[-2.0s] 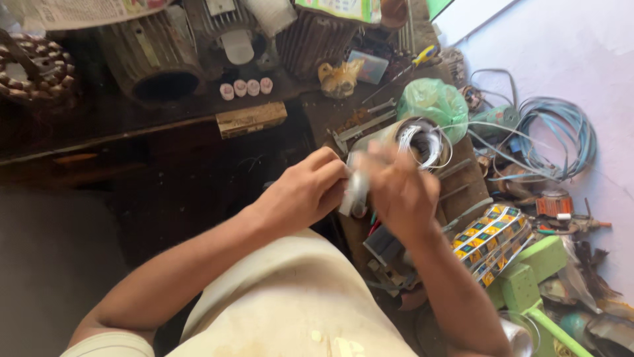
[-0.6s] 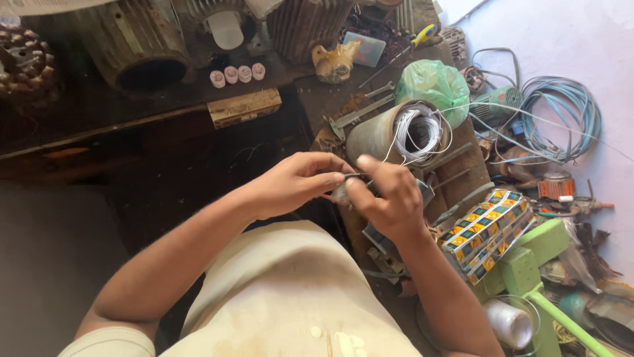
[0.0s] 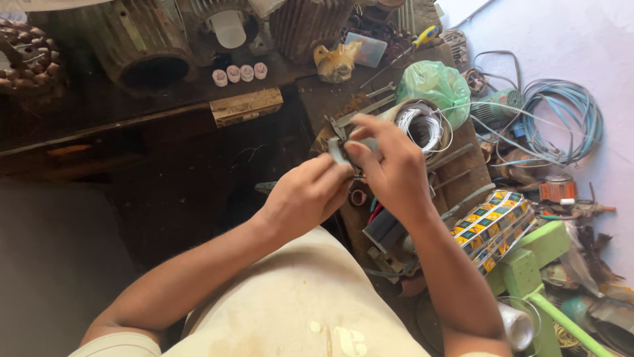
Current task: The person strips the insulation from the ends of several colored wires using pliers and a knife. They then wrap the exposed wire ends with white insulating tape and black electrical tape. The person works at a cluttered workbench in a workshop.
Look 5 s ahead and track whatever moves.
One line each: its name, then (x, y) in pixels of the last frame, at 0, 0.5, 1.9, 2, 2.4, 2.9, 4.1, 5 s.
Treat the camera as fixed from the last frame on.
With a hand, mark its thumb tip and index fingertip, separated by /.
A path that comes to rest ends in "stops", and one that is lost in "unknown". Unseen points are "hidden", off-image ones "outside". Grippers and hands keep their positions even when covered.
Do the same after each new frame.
black tape strip with white backing: (339, 152) (355, 159) (340, 185) (341, 191) (347, 168) (352, 162) (344, 146) (355, 148)
left hand: (344, 186)/(347, 171) (338, 188)/(339, 174) (343, 176)/(351, 173) (339, 177)/(342, 171) (332, 191)/(335, 178) (332, 184)/(338, 170) (335, 187)/(340, 174) (333, 185)/(338, 175)
right hand: (357, 151)/(360, 135) (355, 155)/(352, 149) (357, 174)/(353, 173) (353, 177)/(350, 181) (376, 126)/(373, 113) (351, 162)/(355, 144) (348, 153)/(346, 142) (361, 142)/(362, 134)

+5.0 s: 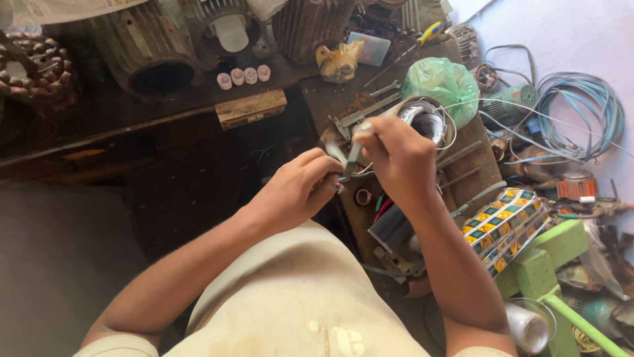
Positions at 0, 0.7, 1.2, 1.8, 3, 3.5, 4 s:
bundle of white and colored lead wires: (348, 178) (351, 179) (358, 172) (353, 170) (367, 171) (343, 171) (344, 170)
black tape strip with white backing: (355, 147) (345, 142) (357, 180) (345, 139) (358, 159) (340, 159) (349, 186)
left hand: (334, 184)/(339, 174) (339, 187)/(342, 174) (350, 177)/(352, 171) (341, 182)/(346, 162) (351, 179)/(354, 165) (343, 177)/(336, 146) (345, 180)/(344, 173)
right hand: (360, 141)/(361, 132) (352, 149)/(352, 139) (364, 160)/(361, 145) (352, 143)/(346, 138) (364, 128)/(364, 132) (352, 159)/(354, 142) (362, 171)/(359, 160)

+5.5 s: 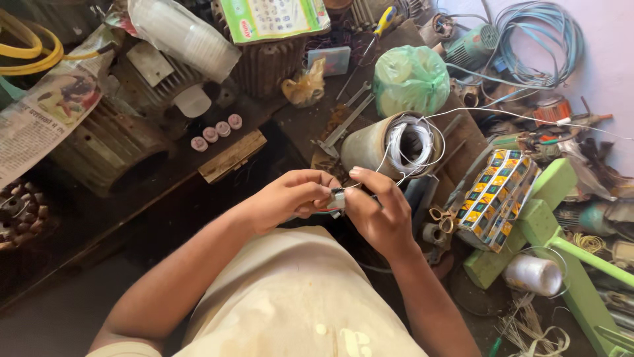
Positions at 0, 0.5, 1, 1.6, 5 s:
bundle of white and colored lead wires: (343, 189) (352, 207) (347, 197) (342, 184) hidden
black tape strip with white backing: (337, 200) (353, 241) (343, 210) hidden hidden
left hand: (326, 190)/(335, 196) (337, 204)/(344, 206) (333, 191)/(343, 196) (328, 196)/(335, 180) (342, 165)/(351, 168)
right hand: (349, 193)/(351, 189) (354, 231)/(358, 236) (357, 209)/(354, 206) (344, 169)/(346, 163) unknown

